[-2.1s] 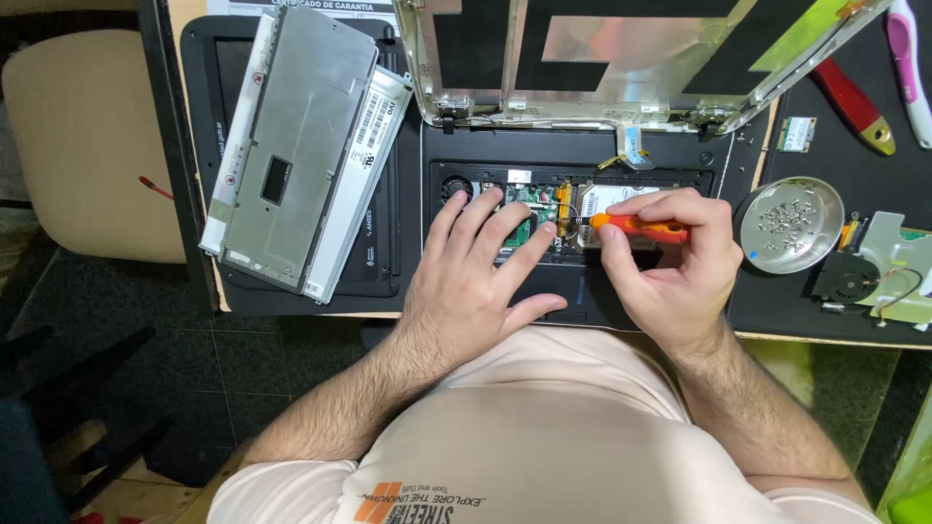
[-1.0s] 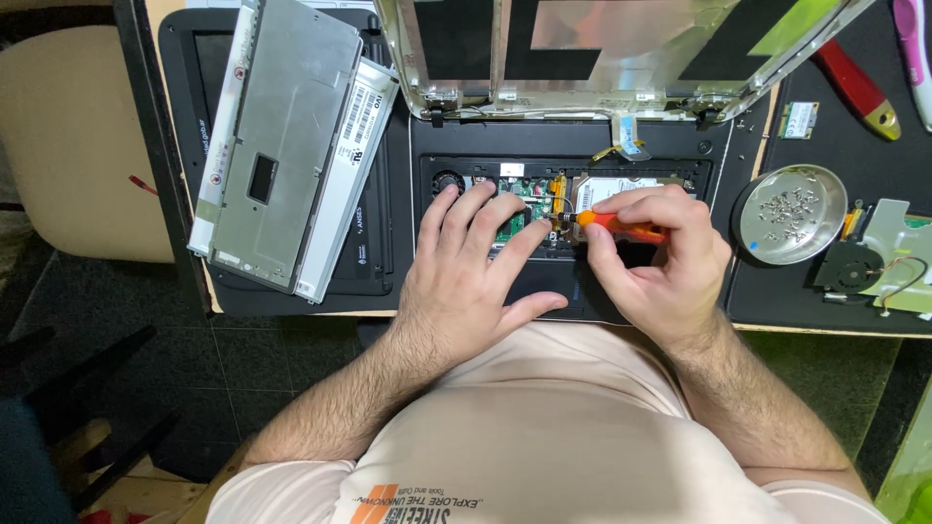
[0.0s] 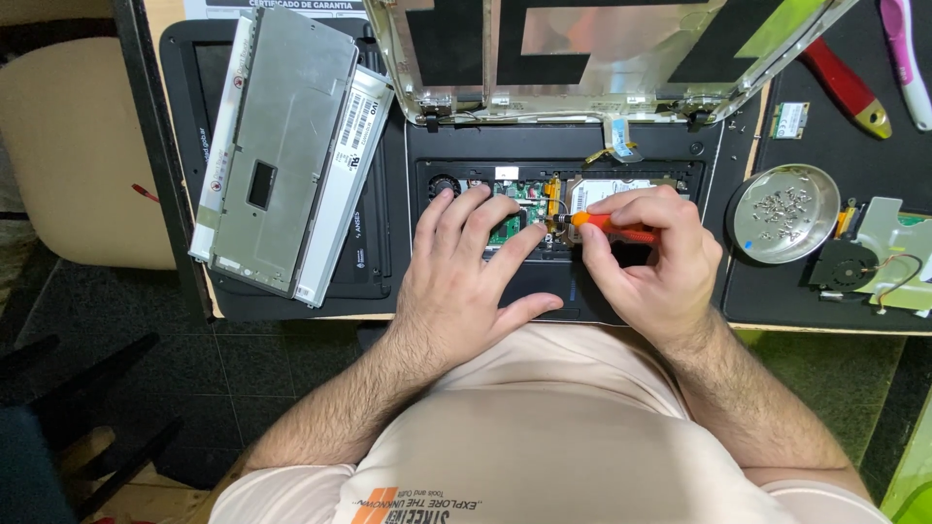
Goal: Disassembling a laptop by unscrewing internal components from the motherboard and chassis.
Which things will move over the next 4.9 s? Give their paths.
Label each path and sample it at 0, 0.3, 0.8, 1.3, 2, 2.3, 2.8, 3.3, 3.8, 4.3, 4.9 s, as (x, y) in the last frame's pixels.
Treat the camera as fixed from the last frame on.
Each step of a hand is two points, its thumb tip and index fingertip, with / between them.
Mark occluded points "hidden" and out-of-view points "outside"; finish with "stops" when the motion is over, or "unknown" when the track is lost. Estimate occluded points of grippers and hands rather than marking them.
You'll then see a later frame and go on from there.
orange-handled screwdriver: (604, 223) (609, 223) (606, 224) (609, 224) (608, 223) (610, 225) (608, 224) (607, 221) (603, 223) (631, 231) (878, 166)
left hand: (563, 298)/(537, 227) (564, 298)/(537, 225) (564, 297)/(537, 225) (562, 300)/(537, 232) (566, 300)/(540, 229) (569, 301)/(537, 223) (571, 296)/(537, 222) (570, 296)/(537, 221) (568, 301)/(536, 233) (567, 295)/(540, 226) (551, 283)/(526, 218)
right hand: (587, 220)/(621, 220) (589, 220)/(628, 222) (586, 221)/(622, 224) (590, 222)/(629, 221) (588, 220)/(625, 223) (591, 220)/(630, 225) (589, 220)/(626, 223) (587, 216)/(625, 226) (582, 221)/(622, 227) (601, 228)/(671, 219) (850, 183)/(840, 150)

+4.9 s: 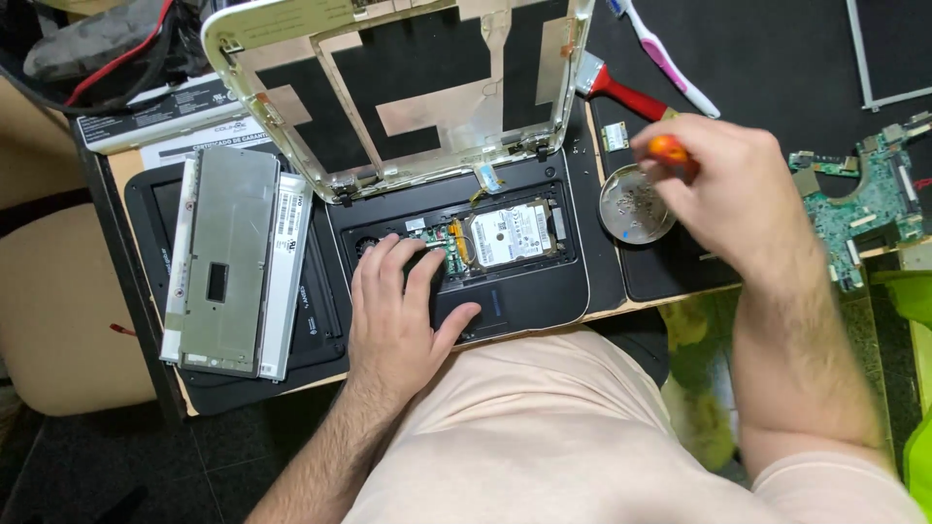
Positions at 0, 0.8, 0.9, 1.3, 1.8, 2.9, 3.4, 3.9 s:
orange-handled screwdriver: (666, 151) (581, 271) (534, 307) (525, 328) (497, 267) (552, 254) (597, 271) (682, 172)
small Wi-Fi card with white label: (615, 137) (535, 253) (488, 288) (463, 318) (453, 261) stops
left hand: (473, 303)/(437, 254) (462, 306)/(456, 288) (478, 305)/(478, 293) (458, 325)/(466, 332) (411, 274)/(412, 285) (453, 292)/(444, 270) (461, 288)/(456, 263) (460, 288)/(458, 263)
right hand: (656, 168)/(637, 147) (542, 267)/(562, 264) (495, 304)/(520, 294) (474, 326)/(504, 332) (470, 270)/(485, 266) (516, 262)/(533, 265) (585, 275)/(566, 287) (647, 177)/(668, 160)

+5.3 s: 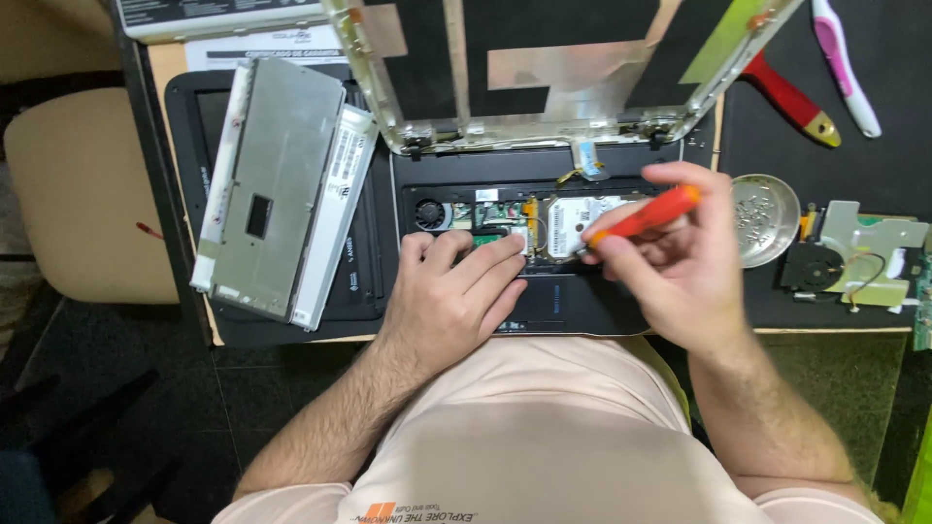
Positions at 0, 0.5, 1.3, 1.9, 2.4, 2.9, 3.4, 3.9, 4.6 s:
orange-handled screwdriver: (636, 223) (593, 215) (591, 213) (577, 244) (545, 271) (553, 268) (551, 266) (542, 267) (550, 257)
right hand: (600, 243)/(648, 184) (567, 236)/(602, 177) (565, 230)/(601, 177) (553, 246)/(590, 204) (535, 270)/(535, 268) (542, 263)/(562, 275) (538, 264)/(559, 273) (532, 266)/(544, 274) (537, 261)/(560, 247)

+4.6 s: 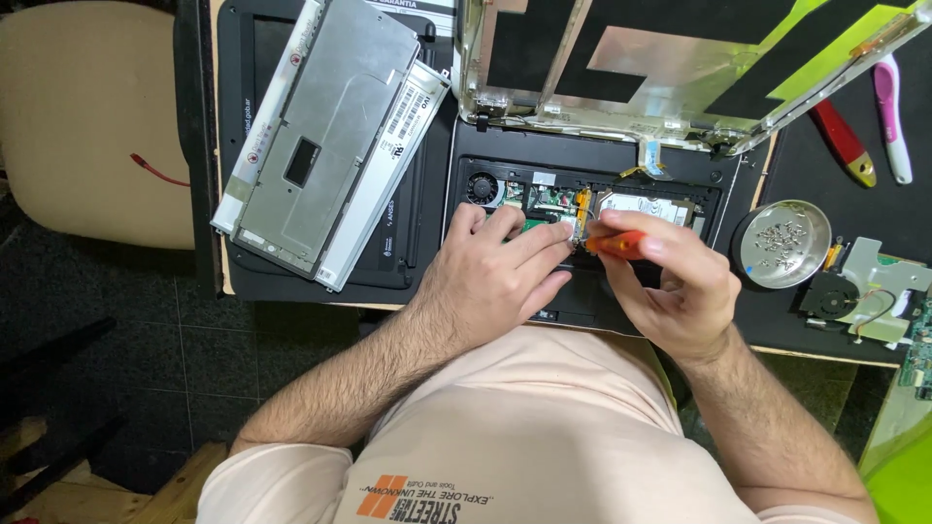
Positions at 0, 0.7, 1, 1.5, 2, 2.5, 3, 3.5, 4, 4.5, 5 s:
orange-handled screwdriver: (615, 245) (612, 257) (611, 256) (614, 261) (615, 261) (612, 259) (615, 262) (716, 239) (622, 269) (609, 267) (606, 267)
right hand: (593, 248)/(635, 234) (595, 253)/(619, 261) (588, 251)/(622, 257) (595, 255)/(629, 266) (599, 254)/(632, 267) (591, 255)/(631, 266) (592, 259)/(625, 267) (693, 246)/(735, 217) (591, 248)/(599, 236) (577, 254)/(590, 238) (575, 256)/(588, 239)

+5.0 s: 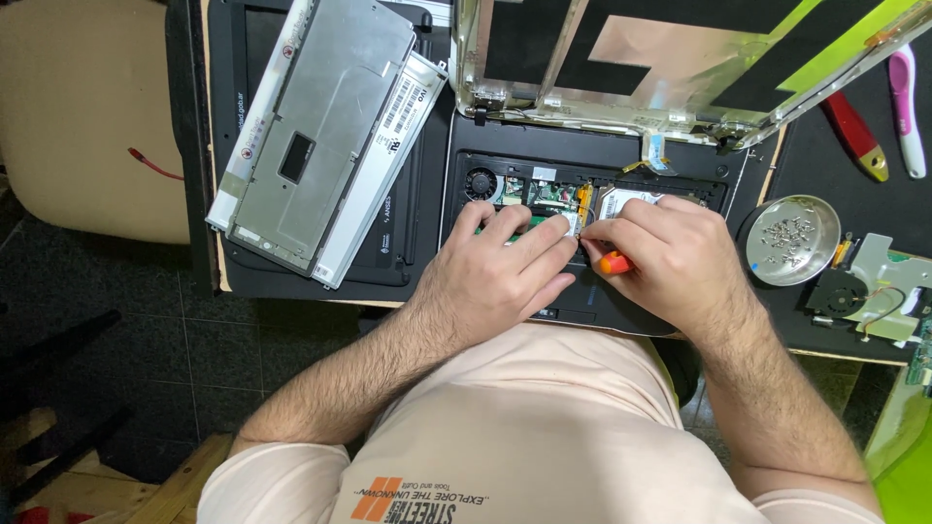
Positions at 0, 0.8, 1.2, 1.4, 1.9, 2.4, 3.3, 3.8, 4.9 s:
orange-handled screwdriver: (613, 263) (611, 266) (614, 270) (612, 269) (612, 268) (622, 268) (709, 324) (869, 291) (883, 168)
left hand: (573, 271)/(570, 240) (590, 292)/(578, 236) (595, 302)/(578, 239) (594, 298)/(580, 238) (593, 299)/(577, 239) (575, 289)/(575, 247) (458, 304)/(453, 179) (503, 268)/(491, 187) (576, 247)/(568, 210)
right hand: (581, 252)/(594, 235) (584, 248)/(593, 238) (583, 248)/(596, 238) (583, 252)/(595, 239) (584, 250)/(595, 235) (586, 251)/(599, 237) (677, 320)/(735, 333) (826, 287)/(829, 289) (844, 159)/(914, 140)

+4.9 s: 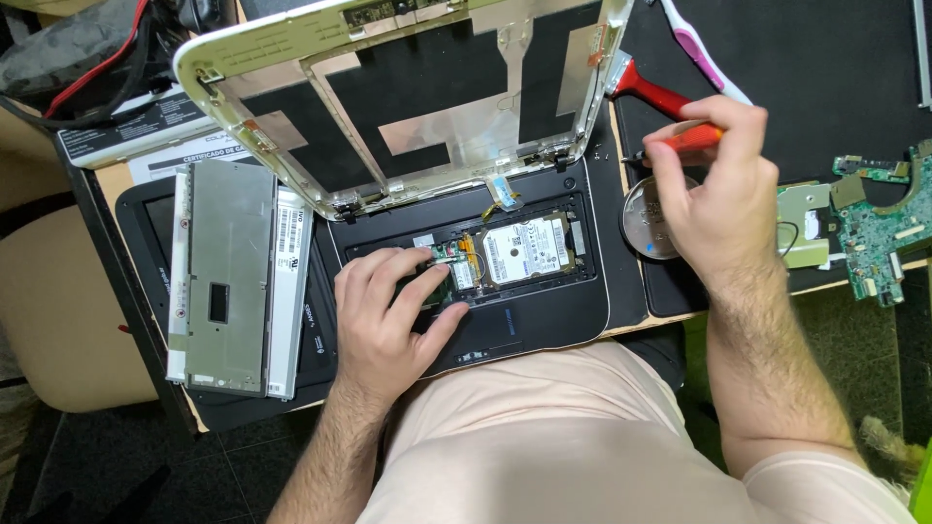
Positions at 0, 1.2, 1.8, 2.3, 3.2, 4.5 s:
orange-handled screwdriver: (684, 141) (562, 252) (559, 266) (488, 248) (452, 241) (430, 250)
left hand: (464, 297)/(441, 270) (486, 301)/(477, 298) (492, 298)/(478, 302) (448, 292)/(418, 279) (471, 301)/(427, 256) (468, 300)/(421, 260)
right hand: (656, 143)/(691, 113) (542, 259)/(572, 220) (534, 281)/(571, 239) (482, 260)/(492, 225) (456, 244)/(445, 224) (434, 243)/(423, 249)

